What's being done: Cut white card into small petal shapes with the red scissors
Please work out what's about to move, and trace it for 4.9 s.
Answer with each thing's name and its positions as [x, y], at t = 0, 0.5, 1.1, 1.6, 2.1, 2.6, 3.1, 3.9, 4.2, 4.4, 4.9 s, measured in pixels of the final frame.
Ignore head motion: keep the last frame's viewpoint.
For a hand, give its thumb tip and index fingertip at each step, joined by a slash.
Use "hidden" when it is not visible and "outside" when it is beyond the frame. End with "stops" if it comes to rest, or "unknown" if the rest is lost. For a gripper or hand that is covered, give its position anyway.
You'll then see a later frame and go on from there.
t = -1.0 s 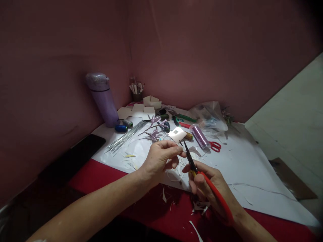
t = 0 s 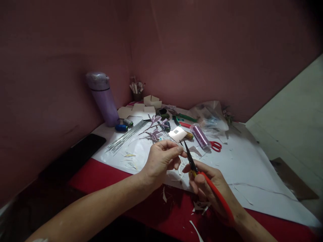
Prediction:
right hand: [195, 174]/[188, 176] [194, 174]/[189, 178] [193, 174]/[189, 179] [192, 174]/[188, 178] [192, 174]/[187, 174] [197, 179]/[187, 176] [195, 176]/[187, 176] [190, 174]/[187, 174] [187, 175]/[187, 177] stops

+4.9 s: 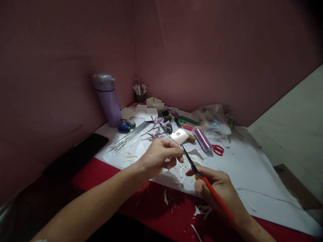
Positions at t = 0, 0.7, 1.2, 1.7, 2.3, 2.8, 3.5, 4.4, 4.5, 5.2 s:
left hand: [185, 152]/[180, 155] [184, 153]/[180, 155] [183, 154]/[178, 156] [186, 157]/[181, 158] [185, 158]/[180, 159] [185, 159]/[179, 159] [183, 160]/[177, 159] [184, 161]/[177, 161] stops
right hand: [190, 179]/[188, 181] [190, 181]/[187, 181] [193, 185]/[190, 181] [193, 186]/[188, 180] [191, 183]/[189, 182] [192, 186]/[189, 183] [193, 187]/[190, 186] [192, 193]/[189, 184] [191, 193]/[189, 184] [196, 195]/[188, 183]

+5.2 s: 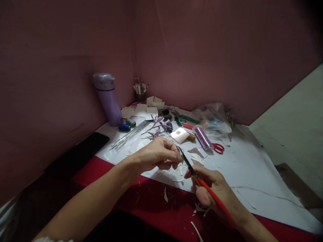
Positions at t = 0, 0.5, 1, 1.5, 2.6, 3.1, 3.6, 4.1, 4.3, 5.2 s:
red and yellow handled scissors: [201, 182] [202, 182] [202, 182] [202, 183] [217, 168] [226, 162] [226, 165] [221, 164] [220, 164] [219, 166]
small white card petal: [179, 151] [179, 151] [179, 151] [180, 152] [190, 154] [175, 156] [158, 159] hidden hidden hidden
left hand: [184, 160]/[176, 160] [184, 160]/[176, 160] [184, 161]/[176, 160] [183, 162]/[176, 160] [188, 151]/[185, 154] [176, 154]/[173, 155] [162, 156]/[158, 157] [163, 157]/[163, 154] [166, 160]/[165, 158] [173, 146]/[178, 140]
right hand: [196, 193]/[188, 180] [196, 191]/[189, 184] [192, 186]/[188, 184] [190, 185]/[189, 185] [208, 155]/[198, 153] [209, 158]/[209, 151] [210, 158]/[210, 154] [206, 158]/[207, 153] [206, 159]/[207, 155] [204, 161]/[205, 155]

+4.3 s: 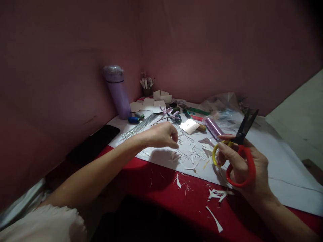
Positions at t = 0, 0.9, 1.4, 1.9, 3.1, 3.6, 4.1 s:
red and yellow handled scissors: [236, 148] [234, 150] [225, 152] [223, 151] [251, 145] [242, 147] [237, 150]
white square card with printed back: [189, 126] [189, 126] [189, 126] [189, 126] hidden [206, 143] [204, 146]
left hand: [177, 148]/[175, 146] [183, 132]/[189, 126] [205, 140]/[205, 132] [203, 139]/[201, 127] [199, 128]/[200, 129] [205, 139]/[204, 138] [199, 151]/[203, 132]
right hand: [220, 143]/[221, 139] [218, 146]/[219, 140] [205, 149]/[209, 140] [204, 149]/[210, 142] [227, 139]/[236, 133] [221, 142]/[231, 134] [216, 147]/[224, 137]

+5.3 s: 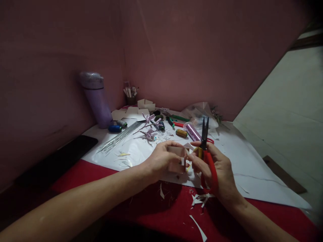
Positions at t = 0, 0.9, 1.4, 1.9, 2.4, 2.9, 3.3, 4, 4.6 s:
red and yellow handled scissors: [205, 156] [197, 158] [206, 153] [205, 153] [207, 153] [209, 151] [208, 153] [217, 174] [209, 159]
white square card with printed back: [177, 160] [175, 166] [176, 164] [177, 165] [177, 166] [177, 165] [177, 167] [183, 156] [175, 146]
left hand: [185, 162]/[184, 148] [189, 155]/[186, 154] [184, 148]/[179, 150] [187, 152]/[182, 150] [189, 153]/[183, 151] [186, 151]/[182, 150] [192, 154]/[184, 156] [184, 141]/[190, 159] [183, 149]/[182, 142]
right hand: [189, 152]/[192, 144] [185, 159]/[186, 149] [188, 151]/[193, 142] [189, 152]/[194, 143] [191, 151]/[194, 142] [192, 152]/[196, 142] [190, 153]/[195, 142] [198, 164]/[201, 155] [191, 156]/[194, 146]

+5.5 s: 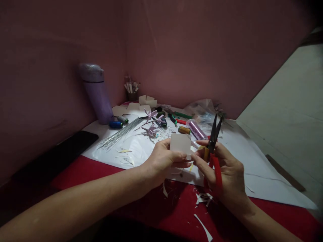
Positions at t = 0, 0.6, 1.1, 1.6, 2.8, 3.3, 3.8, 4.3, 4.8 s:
red and yellow handled scissors: [211, 156] [211, 155] [209, 152] [226, 145] [211, 150] [212, 151] stops
white square card with printed back: [181, 146] [180, 145] [179, 145] [194, 135] [189, 140] [188, 144] [185, 141] [182, 142] [182, 142]
left hand: [190, 156]/[189, 144] [190, 157]/[187, 145] [187, 158]/[185, 145] [180, 153]/[183, 154] [189, 149]/[187, 153] [191, 152]/[191, 156] [187, 138]/[180, 130] [193, 151]/[191, 159] [193, 151]/[192, 157]
right hand: [194, 155]/[198, 143] [195, 152]/[198, 143] [193, 149]/[196, 143] [204, 146]/[210, 137] [194, 152]/[199, 141] [195, 152]/[198, 141] [196, 151]/[202, 140] [199, 146]/[197, 138] [198, 151]/[199, 139]

